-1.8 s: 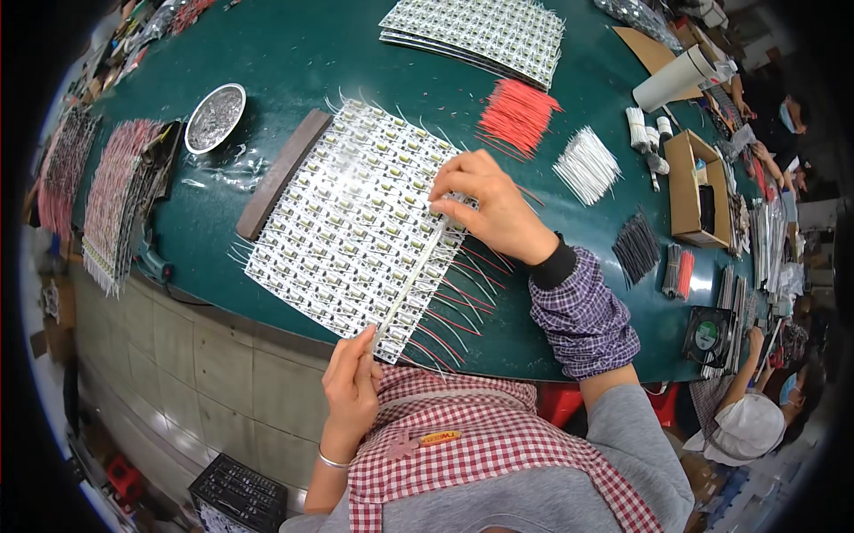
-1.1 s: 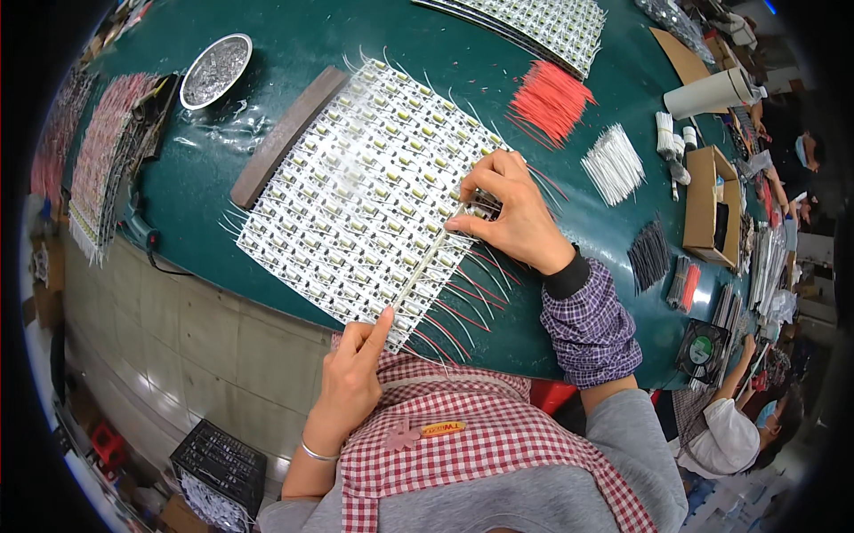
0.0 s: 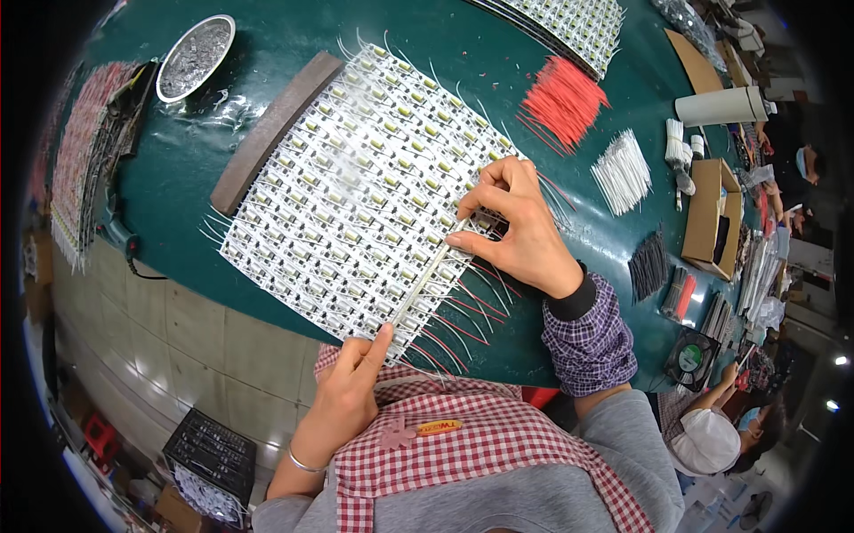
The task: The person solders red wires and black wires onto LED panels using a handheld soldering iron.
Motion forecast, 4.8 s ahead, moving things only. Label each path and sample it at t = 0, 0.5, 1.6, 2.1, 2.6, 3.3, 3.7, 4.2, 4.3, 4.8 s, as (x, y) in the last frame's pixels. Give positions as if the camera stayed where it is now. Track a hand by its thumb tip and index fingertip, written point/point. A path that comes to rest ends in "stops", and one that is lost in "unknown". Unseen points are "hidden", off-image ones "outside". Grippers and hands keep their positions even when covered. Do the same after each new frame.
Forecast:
thin pale stick: (428, 272) (436, 272) (357, 231) (395, 213) (480, 195) (479, 197) (480, 199) (482, 199) (483, 199) (340, 64)
left hand: (364, 365)/(391, 326) (368, 375)/(396, 326) (329, 356)/(333, 325) (344, 337)/(352, 301) (392, 298)/(424, 250) (399, 297)/(428, 251) (393, 312)/(426, 255) (392, 323)/(423, 257) (390, 320)/(422, 254) (267, 232)/(275, 177)
right hand: (457, 242)/(468, 216) (456, 252)/(471, 223) (464, 141)/(484, 125) (497, 142)/(502, 137) (539, 169)/(538, 163) (519, 173)/(504, 151) (522, 180)/(505, 158) (520, 197)/(506, 160) (517, 195)/(505, 156) (438, 277)/(425, 230)

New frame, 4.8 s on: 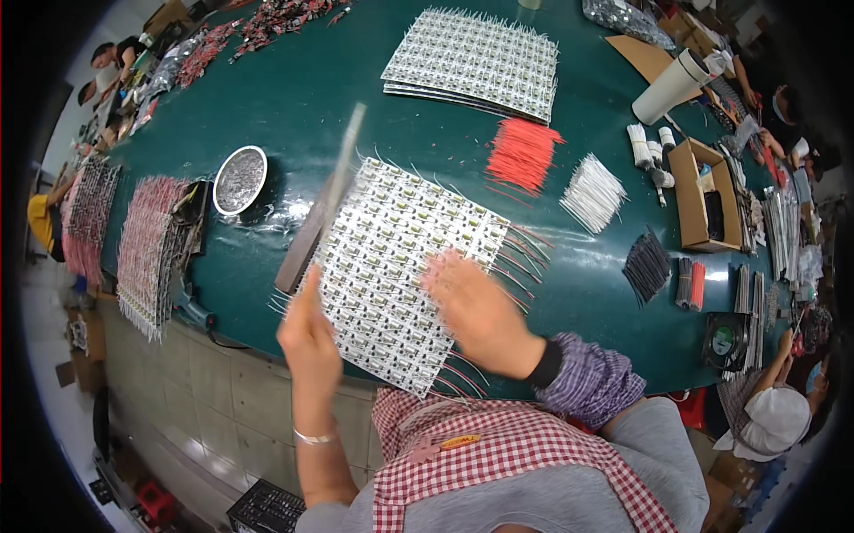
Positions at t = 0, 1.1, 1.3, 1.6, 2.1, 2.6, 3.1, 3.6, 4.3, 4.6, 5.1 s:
thin pale stick: (339, 184) (276, 179) stops
dark green soldering gun: (195, 310) (195, 310) (185, 293) (172, 305) (168, 359) (156, 387) (215, 323) (340, 221) (392, 238) (414, 253) (432, 250)
small bunch of red wires: hidden hidden hidden hidden (512, 156) (511, 150) (479, 184) (489, 215) stops
left hand: (316, 305)/(315, 267) (200, 306)/(181, 300) (193, 304)/(176, 309) (184, 312)/(176, 320) (176, 357)/(169, 345) (168, 382)/(156, 365) (238, 367)/(223, 330) (317, 313)/(319, 277) (401, 299)/(380, 266) (425, 301)/(403, 283) (444, 283)/(432, 274)
right hand: (446, 320)/(424, 286) (514, 223)/(513, 188) (504, 193)/(508, 157) (517, 174)/(514, 168) (517, 165)/(514, 161) (525, 161)/(521, 156) (499, 191)/(499, 192) (509, 222)/(497, 214) stops

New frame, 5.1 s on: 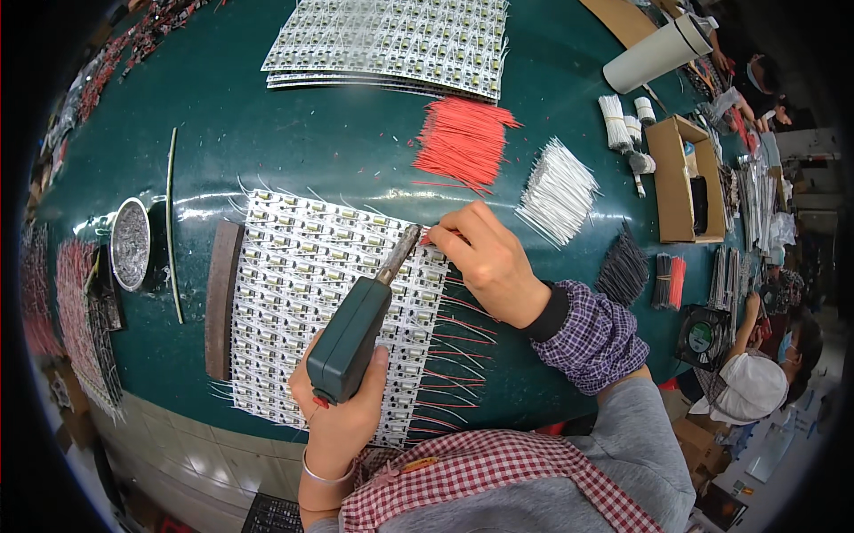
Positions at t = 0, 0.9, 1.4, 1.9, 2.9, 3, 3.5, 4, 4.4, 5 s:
dark green soldering gun: (354, 333) (358, 331) (315, 346) (306, 358) (353, 354) (352, 356) (339, 369) (336, 378) (348, 379) (345, 383)
small bunch of red wires: (426, 240) (428, 239) (428, 241) (429, 243) (423, 262) (422, 263) (421, 262) (418, 280) stops
left hand: (381, 350)/(364, 338) (384, 347)/(371, 342) (358, 363)/(330, 337) (354, 388)/(317, 342) (384, 375)/(370, 369) (383, 376)/(371, 371) (372, 388)/(351, 366) (371, 393)/(358, 384) (380, 401)/(356, 385) (371, 398)/(360, 391)
right hand: (454, 252)/(438, 233) (453, 250)/(438, 232) (452, 249)/(439, 232) (454, 256)/(441, 238) (447, 273)/(432, 252) (446, 274)/(431, 251) (447, 275)/(433, 255) (450, 288)/(430, 271) stops

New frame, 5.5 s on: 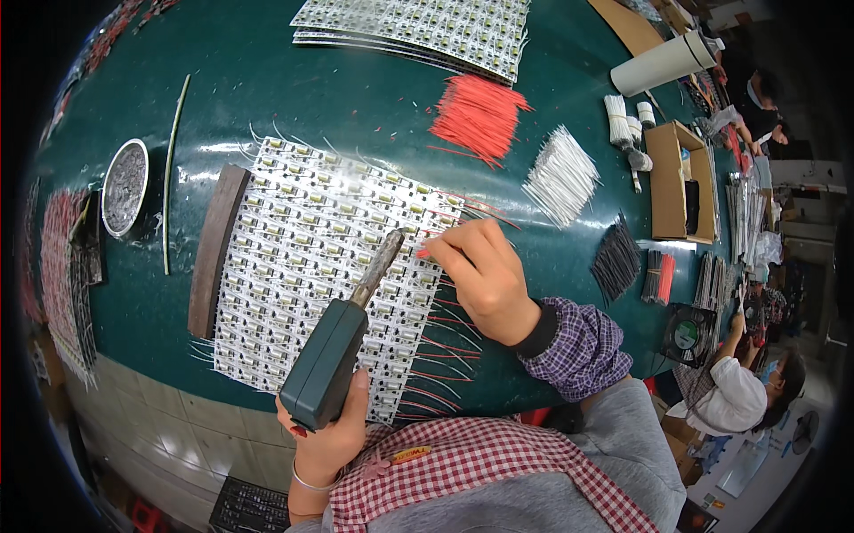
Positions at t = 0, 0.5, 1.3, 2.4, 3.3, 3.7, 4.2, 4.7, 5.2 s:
dark green soldering gun: (327, 357) (340, 359) (330, 368) hidden (334, 380) (342, 374) (331, 381) (321, 387) (332, 390)
small bunch of red wires: (423, 253) (420, 261) (420, 260) (413, 279) (412, 276) (412, 276) (412, 276) (410, 288) (407, 292)
right hand: (447, 268)/(438, 245) (446, 274)/(433, 253) (446, 272)/(432, 253) (441, 290)/(426, 269) (437, 287)/(425, 269) (439, 290)/(425, 270) (438, 288)/(425, 270) (441, 304)/(425, 279) (438, 311)/(421, 289)

